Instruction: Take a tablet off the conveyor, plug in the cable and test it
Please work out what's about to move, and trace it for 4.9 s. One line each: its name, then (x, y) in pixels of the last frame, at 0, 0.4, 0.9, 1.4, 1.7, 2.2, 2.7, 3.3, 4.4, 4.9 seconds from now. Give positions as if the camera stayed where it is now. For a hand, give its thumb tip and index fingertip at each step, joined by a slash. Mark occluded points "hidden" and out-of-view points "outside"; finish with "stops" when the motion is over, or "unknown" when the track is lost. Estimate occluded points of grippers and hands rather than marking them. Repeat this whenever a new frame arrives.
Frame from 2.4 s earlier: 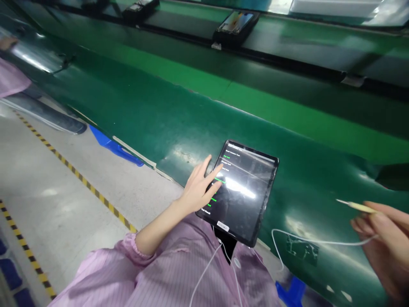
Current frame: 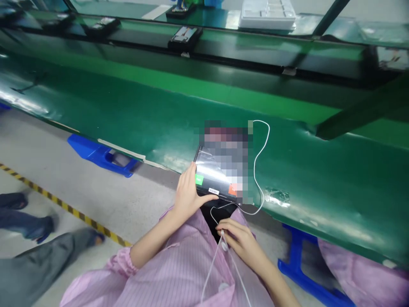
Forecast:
black tablet: (222, 165) (222, 164) (224, 162) (224, 162) (223, 162) (220, 167) (220, 171) (220, 171) (226, 156) (218, 159)
white earphone cable with yellowish plug: (261, 194) (261, 193) (257, 179) (256, 178) (259, 180) (267, 178) (262, 150) (262, 150) (265, 178) (270, 192)
left hand: (218, 197)/(196, 162) (217, 197)/(196, 162) (214, 190)/(198, 158) (215, 191)/(199, 157) (217, 200)/(197, 158) (217, 202)/(196, 161) (214, 206)/(195, 168) (212, 205)/(197, 169) (200, 127)/(206, 127) (202, 116)/(205, 125)
right hand: (220, 230)/(215, 234) (234, 235)/(222, 232) (250, 230)/(237, 234) (245, 225)/(230, 227) (255, 145)/(247, 156) (241, 119)/(250, 129) (249, 119)/(249, 130) (247, 123)/(246, 134) (267, 114)/(267, 118) (257, 121)/(247, 122)

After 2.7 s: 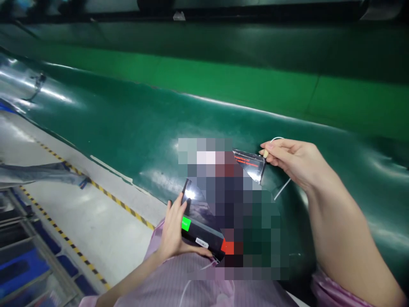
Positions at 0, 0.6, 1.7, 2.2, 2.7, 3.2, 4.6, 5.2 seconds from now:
black tablet: (218, 201) (218, 201) (217, 210) (207, 203) (200, 279) (274, 263) (259, 254) (237, 242)
white earphone cable with yellowish plug: (277, 196) (278, 197) (266, 280) (279, 267) outside hidden hidden outside
left hand: (205, 247)/(184, 202) (204, 244)/(186, 203) (174, 169)/(193, 154) (175, 156)/(192, 151) unknown
right hand: (261, 145)/(262, 150) (257, 150)/(258, 155) (287, 182)/(290, 162) (273, 155)/(259, 142) unknown

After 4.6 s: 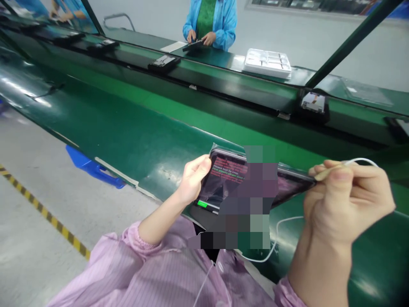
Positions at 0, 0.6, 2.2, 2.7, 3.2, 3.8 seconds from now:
black tablet: (249, 193) (238, 197) (226, 204) (227, 199) (226, 204) (229, 206)
white earphone cable with yellowish plug: (277, 235) (267, 250) hidden hidden (252, 246) (217, 251)
left hand: (212, 160)/(220, 164) (233, 142)/(236, 151) (201, 161)/(205, 156) (208, 187)/(208, 175) (206, 237)/(203, 187) (205, 242)/(203, 187)
right hand: (340, 168)/(332, 171) (271, 249)/(277, 228) unknown

